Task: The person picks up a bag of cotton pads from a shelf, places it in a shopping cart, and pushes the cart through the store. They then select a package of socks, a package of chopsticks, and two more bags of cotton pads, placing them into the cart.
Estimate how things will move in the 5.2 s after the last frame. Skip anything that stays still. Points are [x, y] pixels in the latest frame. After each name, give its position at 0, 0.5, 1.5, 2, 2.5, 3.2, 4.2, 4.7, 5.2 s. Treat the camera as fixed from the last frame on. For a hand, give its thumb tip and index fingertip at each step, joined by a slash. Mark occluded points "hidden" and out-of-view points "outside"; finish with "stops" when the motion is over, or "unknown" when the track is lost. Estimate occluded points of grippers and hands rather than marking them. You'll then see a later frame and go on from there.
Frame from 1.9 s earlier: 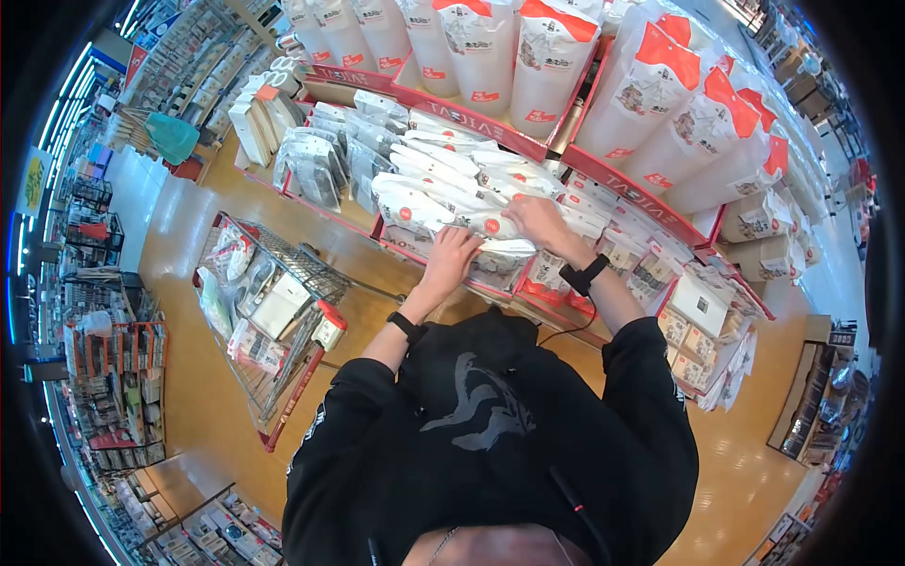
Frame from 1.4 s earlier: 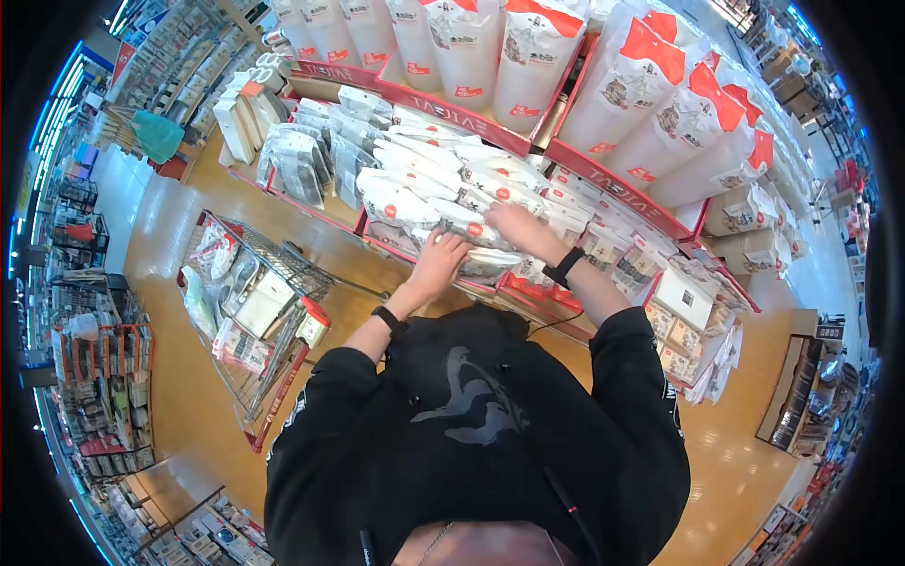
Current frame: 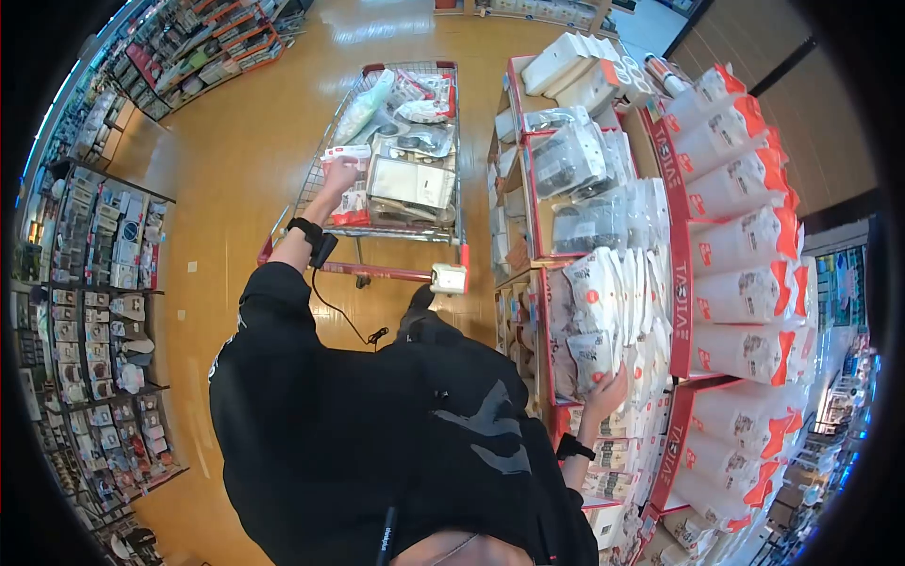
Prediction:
stack of flat white CEO packages: [412, 183] [407, 177] [407, 150] [446, 245] [347, 249] [197, 273] [204, 230] [216, 180] [240, 138]
red and white chopsticks pack: [348, 187] [348, 187] [348, 187] [348, 187] [348, 187] [348, 187] [347, 174] [361, 170] [295, 157]
left hand: [357, 167]/[359, 162] [386, 175]/[373, 167] [398, 160]/[389, 142] [403, 338]/[411, 299] [340, 325]/[317, 269] [186, 285]/[196, 275] [191, 243]/[196, 239] [200, 189]/[212, 184] [225, 152]/[239, 140]
right hand: [609, 372]/[624, 363] [552, 362]/[569, 347] [487, 275]/[491, 267] [475, 260]/[455, 254] [332, 312]/[349, 279] [229, 238]/[243, 224] [332, 186]/[360, 175] [352, 167]/[371, 164] [282, 163]/[311, 150]

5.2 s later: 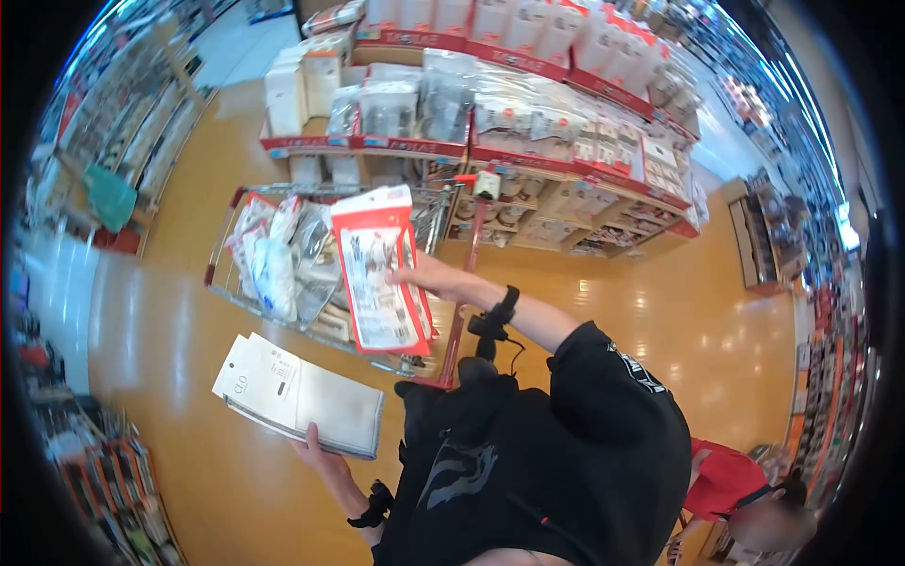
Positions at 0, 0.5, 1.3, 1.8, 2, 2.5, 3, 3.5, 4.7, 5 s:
stack of flat white CEO packages: [300, 396] [476, 304] [621, 198] [608, 145] [592, 123] [594, 126] [599, 126] [599, 134] stops
red and white chopsticks pack: [382, 272] [596, 244] [658, 205] [641, 148] [650, 128] [657, 122] [642, 136] [652, 127] [653, 126] [660, 121]
red and white chopsticks pack: hidden hidden [611, 221] [575, 177] [573, 161] [591, 148] [609, 155] [610, 162] stops
left hand: [314, 425]/[293, 410] [491, 333]/[453, 311] [595, 228]/[601, 230] [606, 159]/[612, 163] [604, 155]/[609, 160] [608, 157]/[609, 160] [628, 168]/[626, 170] [633, 181]/[628, 182] [623, 168]/[616, 167] [623, 170]/[615, 170]
right hand: [389, 282]/[374, 257] [577, 264]/[561, 238] [637, 228]/[647, 199] [631, 172]/[629, 167] [638, 154]/[626, 151] [648, 136]/[647, 131] [618, 170]/[613, 164] [625, 157]/[621, 151] [618, 145]/[617, 141] [620, 165]/[615, 161]

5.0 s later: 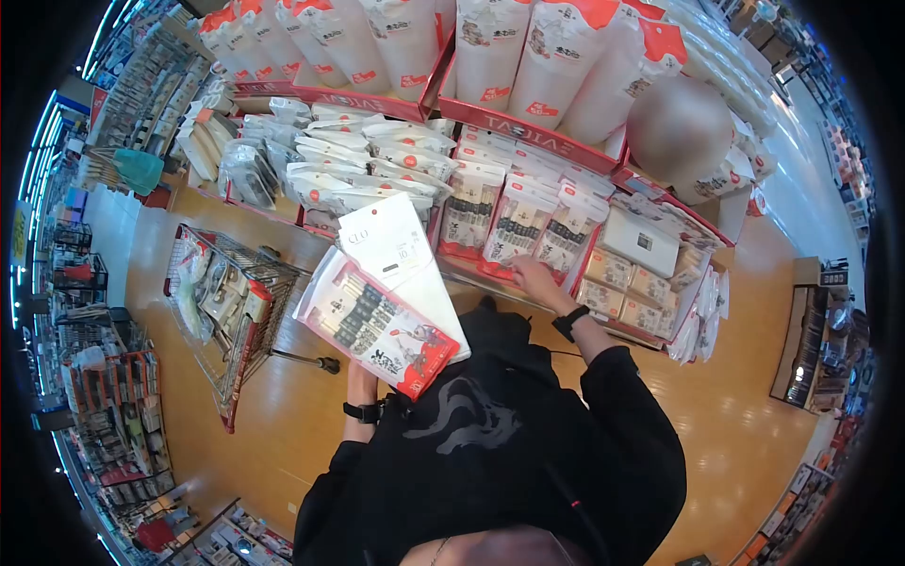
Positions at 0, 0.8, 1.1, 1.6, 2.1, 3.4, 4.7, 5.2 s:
stack of flat white CEO packages: [400, 262] [411, 276] [419, 274] [410, 275] [409, 280] [276, 409] [242, 541] [190, 511]
red and white chopsticks pack: [376, 323] [469, 282] [519, 259] [550, 247] [556, 246] hidden hidden hidden
left hand: [404, 331]/[416, 317] [408, 301]/[392, 266] [406, 302]/[394, 266] [398, 298]/[385, 268] [396, 302]/[385, 272] [266, 425]/[262, 416] [247, 543]/[257, 542] [207, 530]/[210, 521]
right hand: [516, 271]/[513, 261] [476, 279]/[470, 260] [532, 257]/[527, 240] [578, 251]/[597, 233] [541, 250]/[539, 233] [271, 395]/[276, 389] [240, 533]/[243, 527] [194, 510]/[191, 502]

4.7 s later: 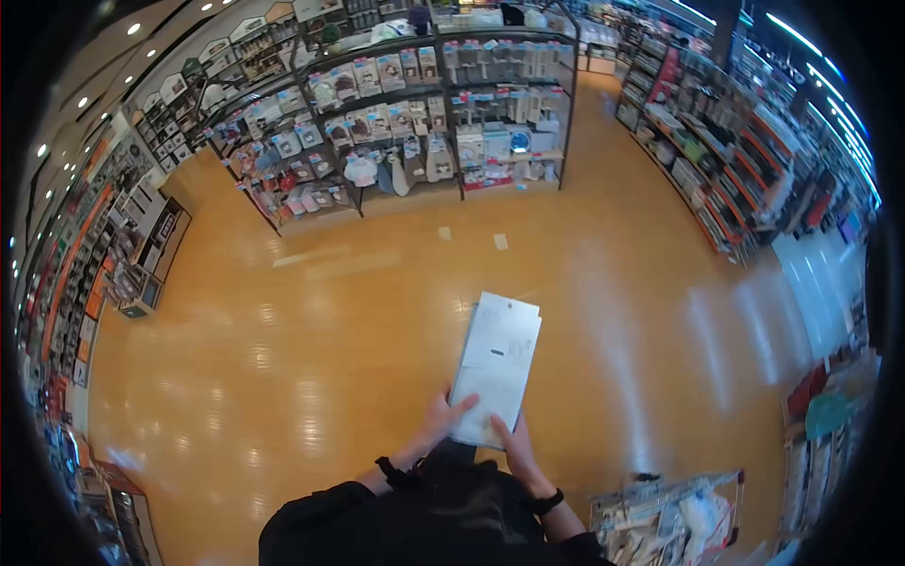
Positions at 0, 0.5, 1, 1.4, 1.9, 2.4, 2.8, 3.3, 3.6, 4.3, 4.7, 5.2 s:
stack of flat white CEO packages: [493, 368] [613, 276] [672, 290] [700, 229] [745, 241] [808, 274] [795, 254] [815, 268] [828, 289] [836, 307] [847, 312] [855, 326]
left hand: [477, 396]/[468, 385] [569, 265]/[574, 279] [655, 214]/[669, 239] [698, 212]/[695, 221] [743, 225]/[743, 239] [782, 233]/[785, 250] [795, 241]/[797, 246] [811, 249]/[813, 265] [828, 279]/[825, 285] [837, 299]/[835, 304] [845, 303]/[843, 308] [851, 318]/[851, 319]
right hand: [497, 415]/[503, 401] [608, 306]/[618, 307] [662, 300]/[659, 299] [702, 251]/[697, 253] [744, 251]/[742, 257] [802, 270]/[798, 262] [798, 261]/[793, 266] [814, 274]/[811, 280] [824, 290]/[823, 299] [836, 304]/[834, 314] [848, 310]/[846, 319] [854, 323]/[853, 333]

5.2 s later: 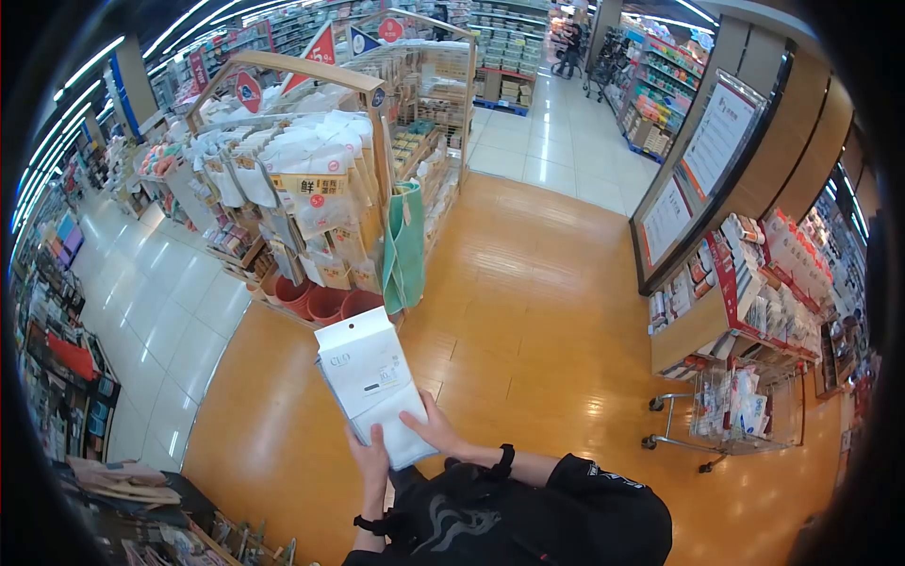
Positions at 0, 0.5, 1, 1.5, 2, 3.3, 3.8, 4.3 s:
stack of flat white CEO packages: [376, 389] [400, 316] [459, 312] [535, 285] [505, 229] [535, 116] [555, 94] [564, 87]
left hand: [373, 424]/[359, 414] [384, 366]/[370, 336] [411, 344]/[410, 314] [463, 281]/[472, 274] [497, 210]/[505, 218] [532, 112]/[529, 116] [551, 90]/[549, 96] [561, 84]/[561, 91]
right hand: [401, 413]/[408, 393] [414, 336]/[420, 335] [455, 340]/[463, 335] [531, 296]/[519, 298] [514, 240]/[506, 248] [546, 123]/[545, 126] [558, 97]/[561, 101] [567, 89]/[572, 93]

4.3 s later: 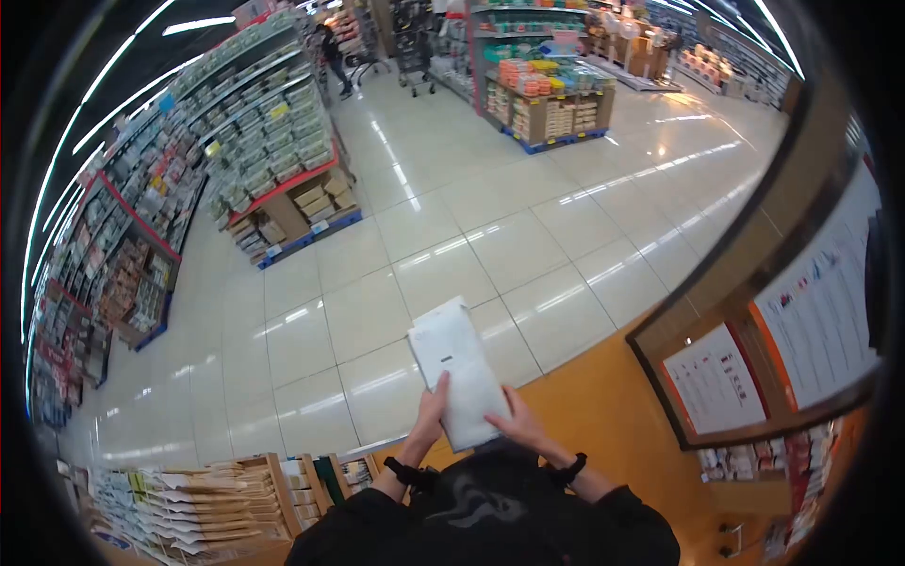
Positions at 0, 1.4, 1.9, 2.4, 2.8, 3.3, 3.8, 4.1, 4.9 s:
stack of flat white CEO packages: [458, 374] [378, 121] [362, 96] [394, 65] [380, 57] [387, 50] [398, 44] [395, 41] [410, 33]
left hand: [443, 374]/[454, 376] [373, 123]/[374, 129] [358, 96]/[359, 101] [386, 64]/[389, 69] [365, 64]/[373, 67] [374, 49]/[381, 51] [391, 40]/[396, 43] [391, 39]/[393, 41] [407, 31]/[410, 33]
right hand: [486, 415]/[497, 386] [385, 117]/[386, 127] [377, 92]/[380, 96] [393, 69]/[399, 72] [384, 56]/[389, 57] [390, 49]/[394, 51] [401, 46]/[405, 49] [398, 42]/[402, 44] [406, 34]/[410, 37]

